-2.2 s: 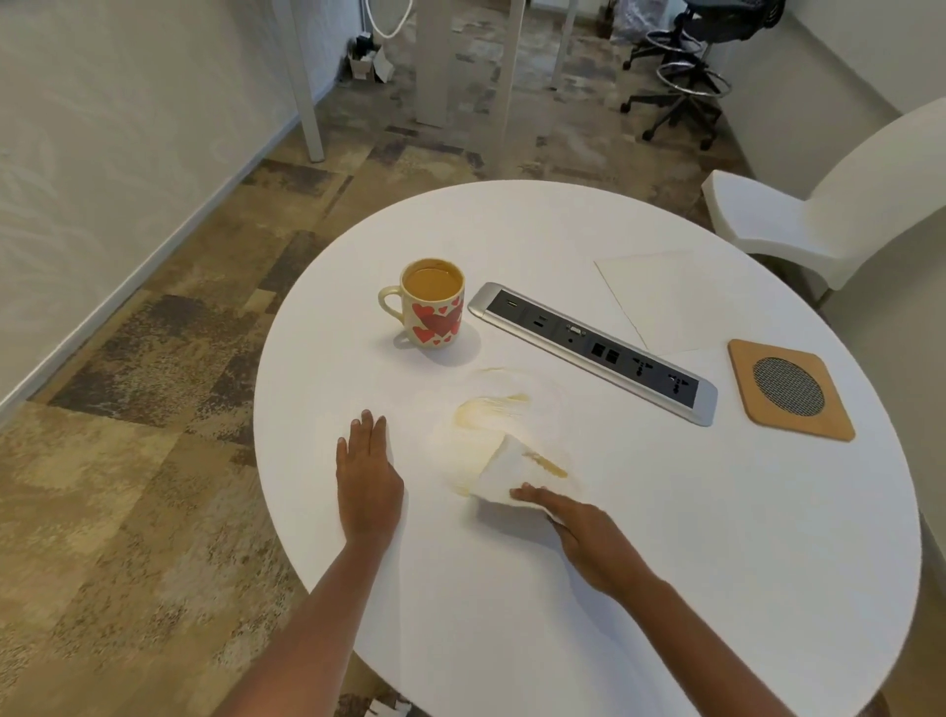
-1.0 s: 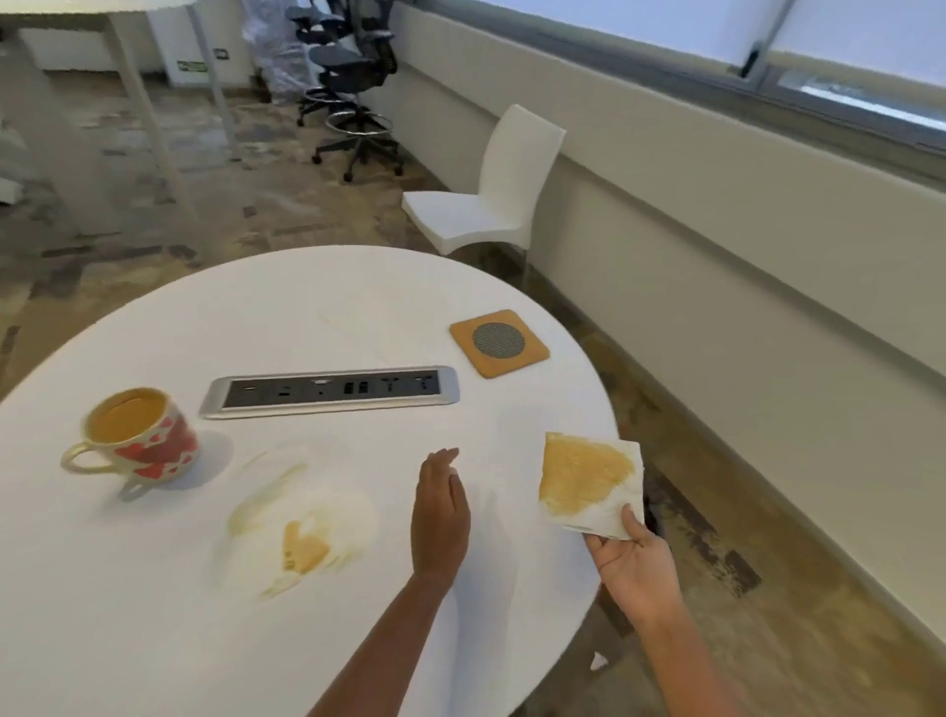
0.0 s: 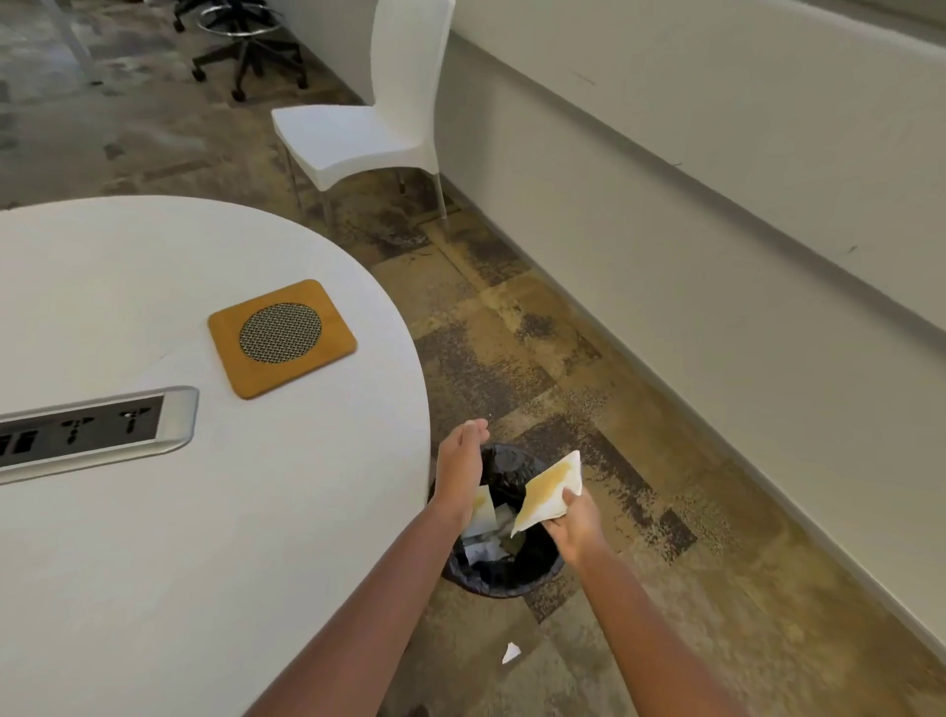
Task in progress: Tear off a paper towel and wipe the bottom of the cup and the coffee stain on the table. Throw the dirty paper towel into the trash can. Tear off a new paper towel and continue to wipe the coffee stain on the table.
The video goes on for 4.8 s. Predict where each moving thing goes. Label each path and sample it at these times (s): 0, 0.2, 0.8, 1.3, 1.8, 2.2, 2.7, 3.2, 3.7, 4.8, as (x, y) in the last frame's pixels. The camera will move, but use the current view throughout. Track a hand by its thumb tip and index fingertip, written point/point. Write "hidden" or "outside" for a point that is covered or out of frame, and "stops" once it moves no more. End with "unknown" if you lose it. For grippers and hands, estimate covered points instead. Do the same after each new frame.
white paper towel: (548, 492) (512, 509) (493, 556) hidden hidden hidden hidden hidden hidden hidden
white paper towel: (68, 310) (68, 310) (68, 310) (68, 310) (68, 310) (89, 303) (73, 309) outside outside outside
left hand: (474, 424)/(487, 419) (482, 429)/(491, 425) (378, 396)/(399, 391) (114, 389)/(137, 383) (27, 397)/(46, 382) (16, 401)/(29, 370) outside outside outside outside
right hand: (567, 496)/(573, 485) (564, 508)/(571, 497) (503, 424)/(488, 410) (293, 379)/(266, 374) (101, 372)/(104, 348) (145, 358)/(133, 359) (105, 374)/(119, 367) outside outside outside

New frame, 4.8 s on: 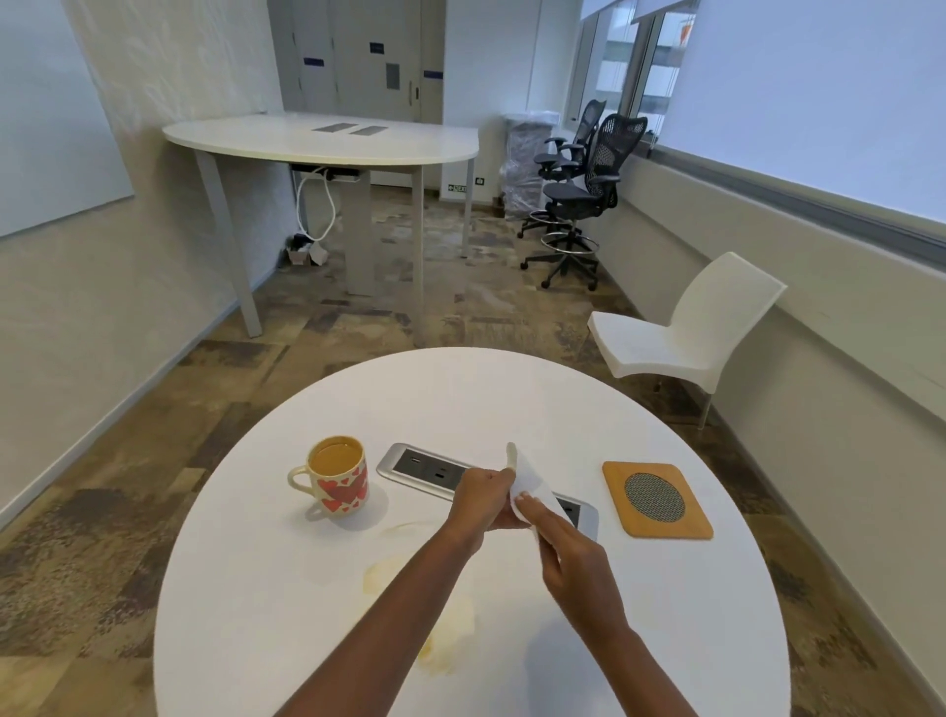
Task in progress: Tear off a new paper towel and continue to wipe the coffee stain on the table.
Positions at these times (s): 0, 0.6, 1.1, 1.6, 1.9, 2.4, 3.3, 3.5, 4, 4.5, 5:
white paper towel: (529, 485) (467, 494) (445, 487) (437, 545) (435, 558) (453, 552) (538, 578) (489, 548) (378, 547) (384, 575) (480, 578)
left hand: (512, 473)/(525, 488) (435, 458)/(460, 455) (435, 462)/(443, 468) (409, 506)/(417, 499) (408, 498)/(419, 501) (435, 530)/(443, 524) (342, 555)/(338, 547) (335, 558)/(340, 541) (331, 556)/(338, 531) (323, 570)/(334, 550) (292, 584)/(296, 562)
right hand: (527, 546)/(516, 502) (519, 448)/(517, 422) (451, 481)/(452, 465) (474, 519)/(456, 513) (491, 550)/(462, 541) (507, 505)/(463, 512) (500, 583)/(524, 552) (456, 553)/(473, 522) (359, 579)/(353, 539) (389, 611)/(372, 569) (485, 600)/(479, 554)

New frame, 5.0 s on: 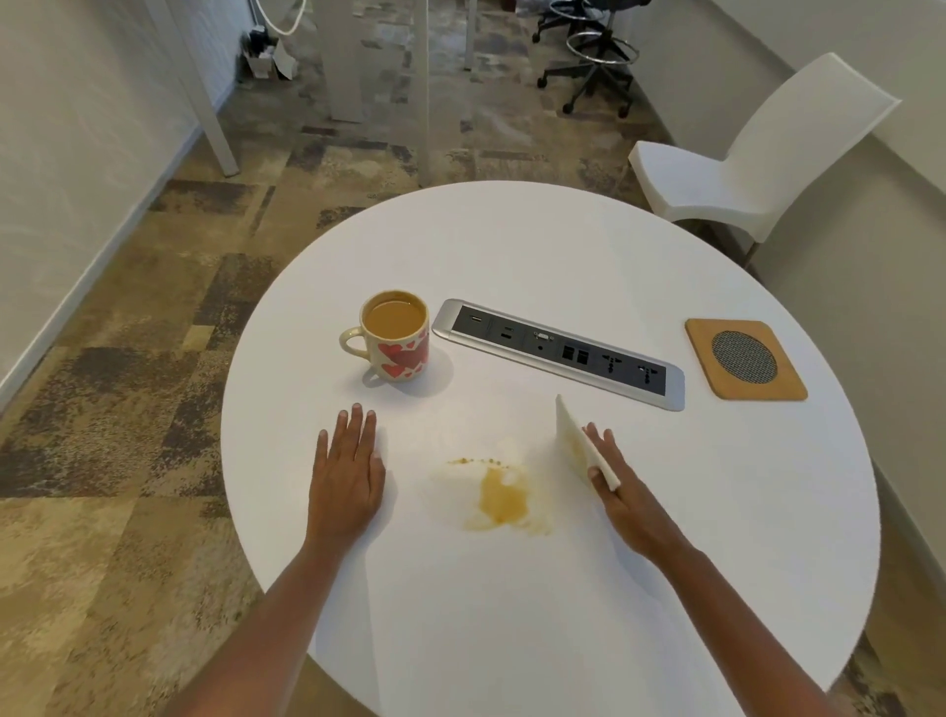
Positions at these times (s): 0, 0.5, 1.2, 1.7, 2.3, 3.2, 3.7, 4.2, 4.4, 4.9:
white paper towel: (582, 446) (595, 479) (498, 482) (402, 476) (518, 488) (524, 465) (497, 473) (498, 461) (469, 467) (520, 484)
left hand: (371, 454)/(365, 429) (338, 481)/(321, 447) (338, 478)/(324, 446) (330, 476)/(320, 439) (330, 479)/(321, 441) (334, 478)/(326, 444) stops
right hand: (586, 467)/(582, 422) (615, 529)/(610, 452) (458, 494)/(481, 450) (391, 504)/(369, 478) (526, 466)/(541, 492) (570, 480)/(555, 438) (499, 508)/(497, 462) (513, 514)/(509, 487) (473, 556)/(484, 518) (530, 511)/(515, 476)

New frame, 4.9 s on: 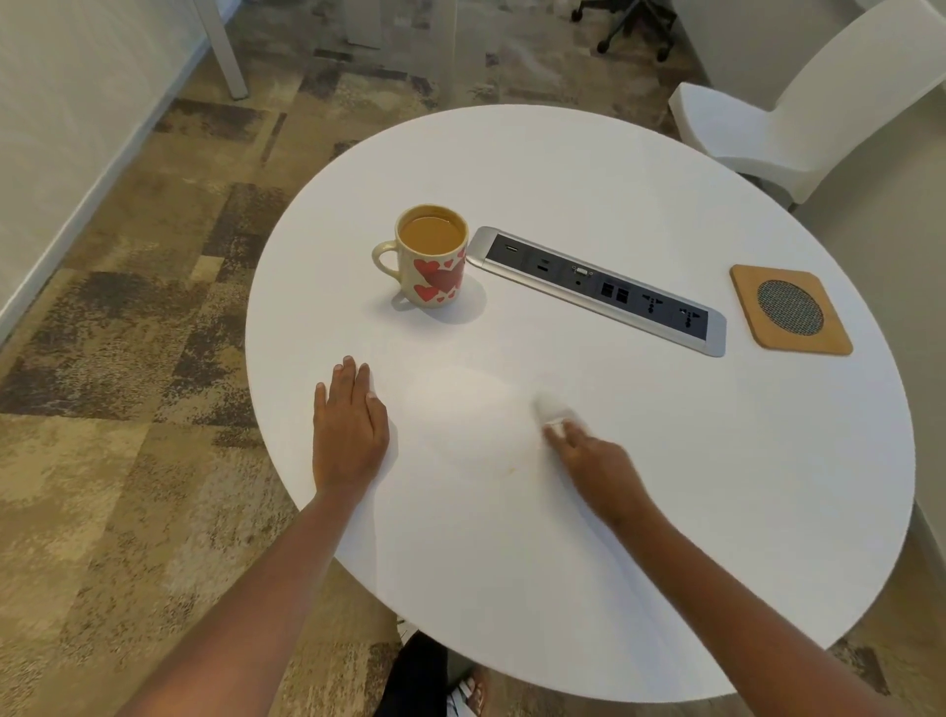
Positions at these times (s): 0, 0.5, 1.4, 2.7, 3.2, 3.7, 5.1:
white paper towel: (554, 415) (526, 438) (604, 359) (570, 397) (549, 361) (529, 344) (425, 407)
left hand: (366, 398)/(358, 368) (370, 393)/(362, 368) (363, 338)/(371, 315) (397, 355)/(396, 338) stops
right hand: (564, 442)/(549, 408) (492, 487)/(510, 481) (607, 384)/(605, 365) (600, 382)/(591, 362) (579, 346)/(572, 341) (550, 349)/(548, 343) (448, 412)/(427, 402)

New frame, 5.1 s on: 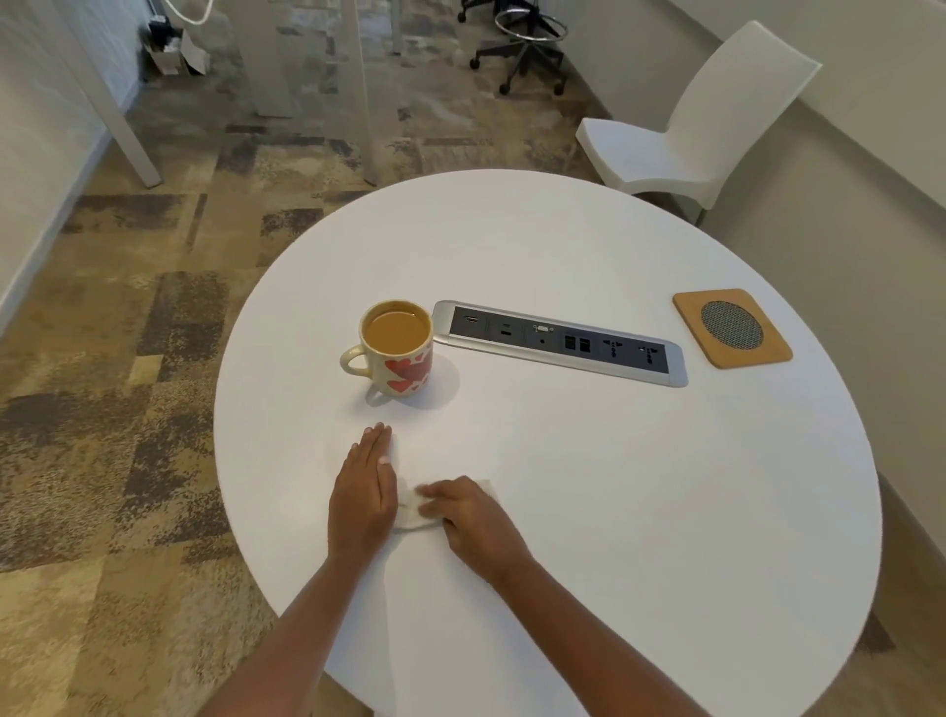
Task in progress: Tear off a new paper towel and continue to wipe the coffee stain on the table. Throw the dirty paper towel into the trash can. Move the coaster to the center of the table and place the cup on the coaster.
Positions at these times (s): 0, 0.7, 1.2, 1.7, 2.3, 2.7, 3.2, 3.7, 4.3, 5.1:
white paper towel: (420, 504) (741, 545) outside (931, 514) (879, 522) hidden hidden hidden hidden hidden
square wooden coaster with mesh center: (732, 327) (732, 327) (732, 327) (732, 327) (732, 327) (732, 327) (732, 326) (757, 371) (714, 423) (522, 439)
left hand: (377, 460)/(380, 431) (620, 495)/(623, 464) (856, 515)/(855, 486) (917, 483)/(911, 463) (846, 443)/(849, 428) (758, 374)/(745, 353) (710, 344)/(699, 336) (707, 384)/(695, 381) (652, 435)/(646, 421) (455, 444)/(461, 437)
right hand: (445, 506)/(421, 498) (785, 567)/(747, 548) outside/(940, 545) outside outside/(919, 476) (857, 393)/(834, 376) (786, 347)/(779, 354) (816, 404)/(815, 395) (777, 471)/(797, 467) (563, 493)/(581, 479)

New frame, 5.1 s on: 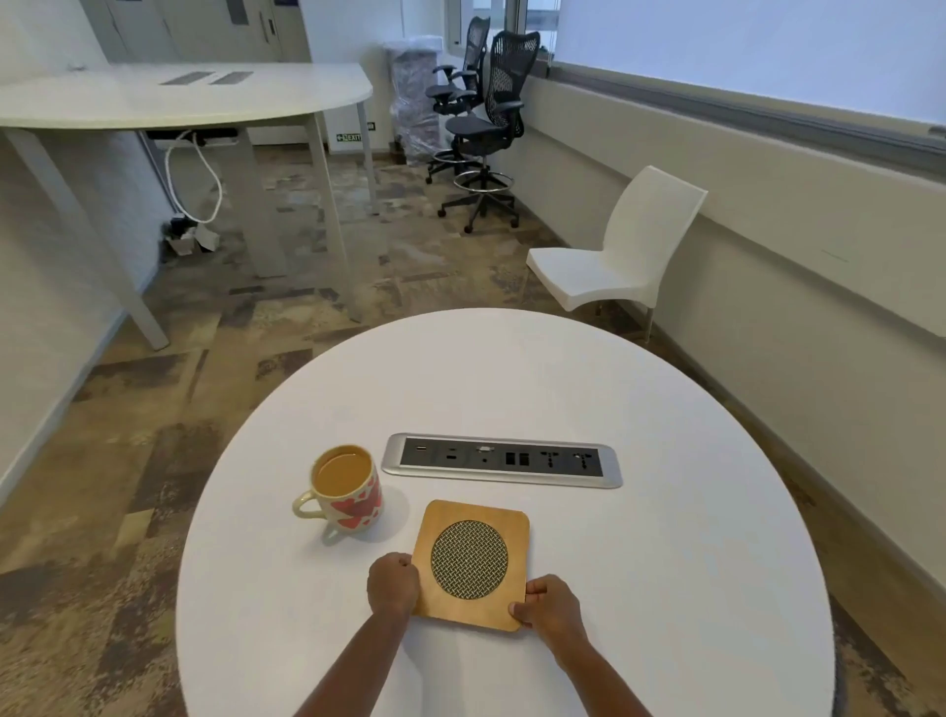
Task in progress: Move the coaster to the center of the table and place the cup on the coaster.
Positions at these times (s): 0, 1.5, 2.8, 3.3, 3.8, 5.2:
mug with red hearts: (347, 489) (355, 487) (403, 487) (467, 524) (473, 534) (475, 540)
left hand: (405, 575)/(413, 567) (301, 530)/(291, 498) (345, 520)/(338, 512) (415, 555)/(410, 545) (415, 568)/(419, 556) (437, 577)/(434, 565)
right hand: (510, 614)/(524, 597) (347, 514)/(385, 441) (375, 507)/(408, 443) (443, 541)/(479, 477) (445, 548)/(490, 487) (515, 577)/(552, 507)

